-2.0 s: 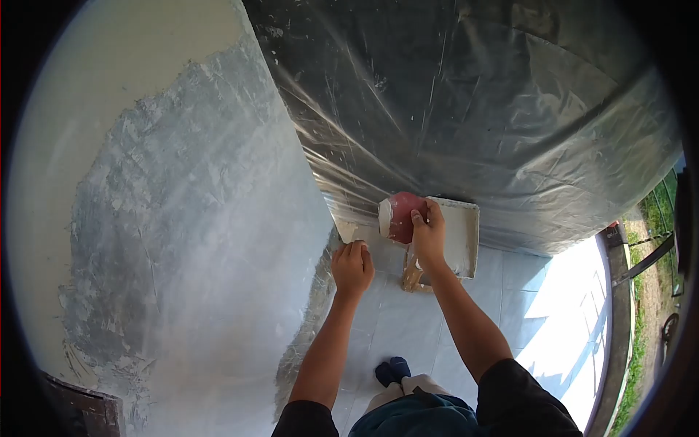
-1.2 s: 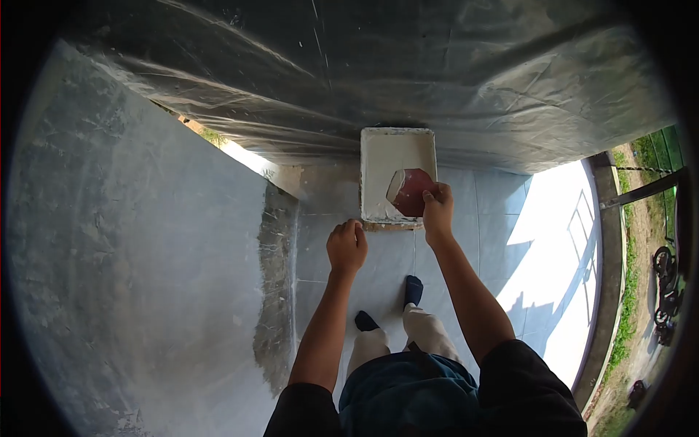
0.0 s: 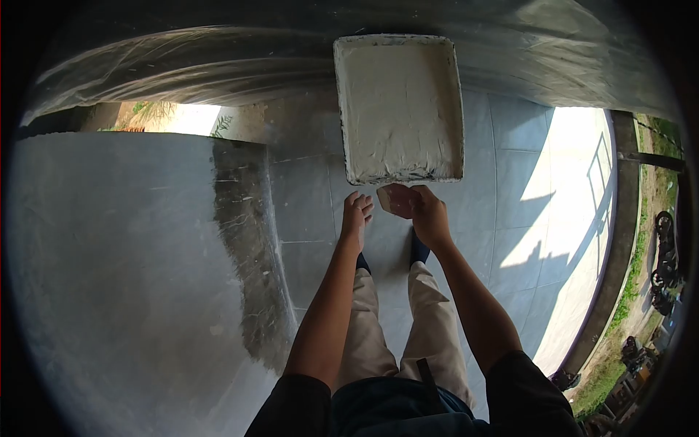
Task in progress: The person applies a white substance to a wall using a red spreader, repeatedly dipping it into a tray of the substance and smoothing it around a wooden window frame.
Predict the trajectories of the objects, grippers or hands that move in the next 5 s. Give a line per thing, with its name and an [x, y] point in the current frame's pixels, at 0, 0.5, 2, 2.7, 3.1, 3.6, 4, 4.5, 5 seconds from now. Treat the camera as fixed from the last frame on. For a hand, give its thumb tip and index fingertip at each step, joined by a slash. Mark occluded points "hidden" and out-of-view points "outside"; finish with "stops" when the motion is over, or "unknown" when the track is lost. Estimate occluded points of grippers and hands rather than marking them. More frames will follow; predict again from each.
red plastic spreader: [398, 200] [395, 190] [412, 195] [417, 185] [418, 195] [428, 218] [428, 166] [431, 148] [420, 149]
left hand: [360, 195]/[358, 191] [347, 178]/[363, 174] [345, 177]/[361, 171] [353, 176]/[373, 171] [352, 176]/[376, 168] [357, 175]/[373, 175] [366, 173]/[375, 171] [382, 174]/[389, 170] [388, 171]/[397, 169]
right hand: [413, 199]/[413, 190] [401, 197]/[403, 194] [418, 205]/[421, 202] [424, 194]/[423, 194] [425, 203]/[424, 203] [436, 225]/[437, 224] [447, 177]/[446, 169] [440, 144]/[431, 138] [428, 145]/[417, 136]

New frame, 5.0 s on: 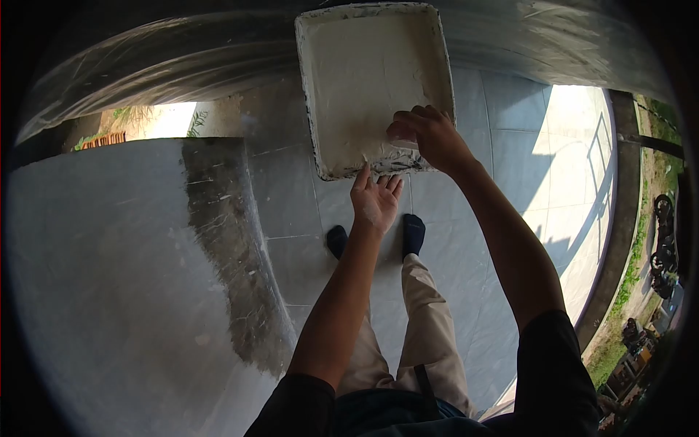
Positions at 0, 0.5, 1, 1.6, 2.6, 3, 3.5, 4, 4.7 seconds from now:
red plastic spreader: [402, 133] [393, 143] [398, 146] [410, 145] [388, 145] [395, 147] [393, 140] [340, 105] [53, 305]
left hand: [365, 162]/[378, 158] [364, 161]/[377, 159] [360, 162]/[372, 160] [360, 163]/[374, 158] [356, 162]/[368, 162] [355, 163]/[369, 161] [347, 169]/[357, 168] [273, 180]/[281, 183] [88, 349]/[97, 311]
right hand: [412, 129]/[398, 119] [390, 142]/[384, 127] [394, 147]/[384, 132] [407, 129]/[390, 126] [385, 136]/[376, 123] [393, 131]/[381, 122] [395, 120]/[384, 111] [350, 75]/[341, 69] [47, 303]/[36, 275]

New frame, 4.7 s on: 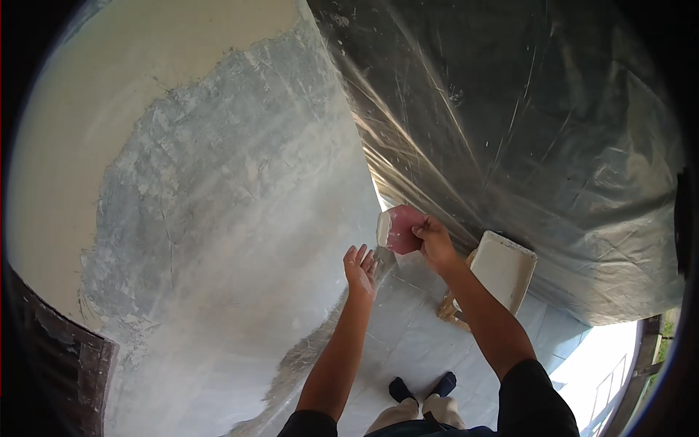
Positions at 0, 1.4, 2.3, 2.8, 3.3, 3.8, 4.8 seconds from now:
red plastic spreader: [402, 229] [131, 306] [115, 349] [124, 334] [120, 354] [64, 317] [64, 322]
left hand: [352, 247]/[353, 245] [115, 351]/[112, 339] [104, 340]/[89, 329] [104, 341]/[91, 332] [112, 342]/[86, 329] [118, 342]/[87, 325] [118, 342]/[87, 325]
right hand: [411, 228]/[409, 217] [136, 305]/[130, 296] [131, 357]/[114, 354] [137, 347]/[124, 343] [133, 353]/[111, 345] [74, 320]/[59, 315] [73, 324]/[62, 321]

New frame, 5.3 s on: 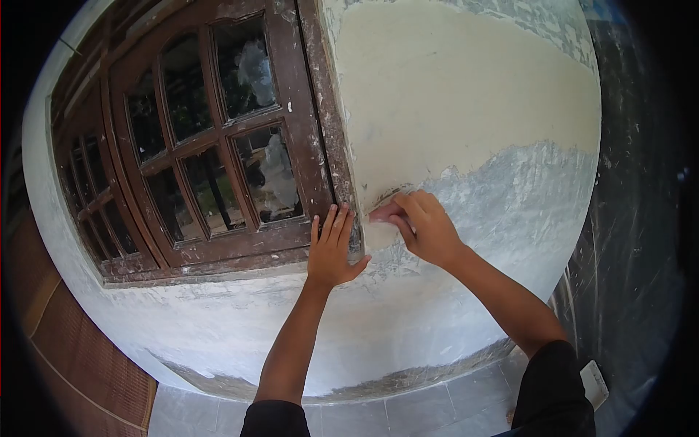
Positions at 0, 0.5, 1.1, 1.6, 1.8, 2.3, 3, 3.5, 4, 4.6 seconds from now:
red plastic spreader: [386, 213] [376, 214] [366, 174] [371, 176] [369, 171] [397, 186] [402, 202] [380, 240] [374, 226] [408, 167]
right hand: [398, 212]/[397, 203] [384, 210]/[381, 200] [377, 178]/[373, 158] [383, 176]/[373, 160] [381, 168]/[377, 148] [403, 183]/[415, 177] [416, 202]/[423, 199] [397, 233]/[384, 223] [390, 215]/[376, 207] [418, 178]/[414, 161]

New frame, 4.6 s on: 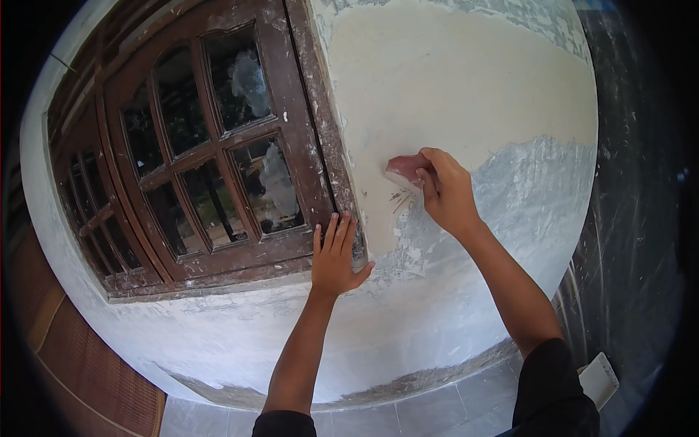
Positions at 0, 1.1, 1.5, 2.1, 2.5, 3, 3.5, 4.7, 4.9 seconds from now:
red plastic spreader: [407, 172] [401, 197] [391, 204] [414, 187] [421, 193] [385, 215] [450, 205] [452, 184] [406, 205]
right hand: [417, 183]/[413, 165] [414, 200]/[411, 183] [406, 201]/[401, 185] [428, 188]/[431, 171] [436, 193]/[441, 178] [407, 208]/[409, 191] [448, 211]/[456, 198] [463, 187]/[471, 175] [422, 205]/[427, 189]

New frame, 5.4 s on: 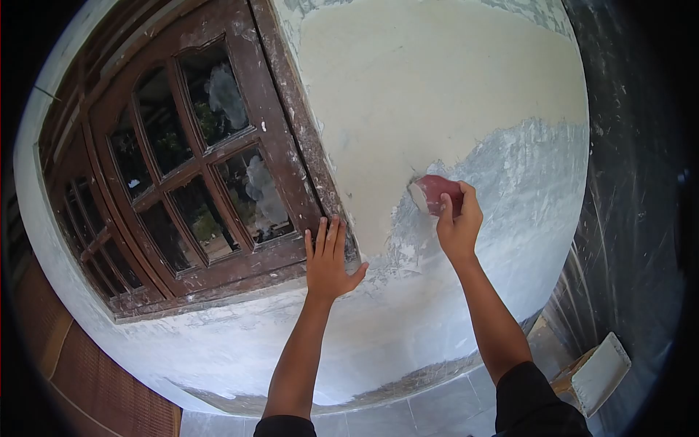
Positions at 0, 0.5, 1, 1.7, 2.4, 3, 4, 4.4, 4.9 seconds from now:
red plastic spreader: [435, 194] [391, 242] [427, 214] [420, 227] [385, 246] [403, 222] [409, 229] [378, 244] [426, 228]
right hand: [440, 198]/[448, 183] [405, 244]/[401, 226] [437, 214]/[445, 199] [434, 226]/[441, 212] [398, 246]/[400, 230] [414, 223]/[422, 208] [421, 229]/[430, 216] [391, 244]/[395, 226] [430, 228]/[440, 216]

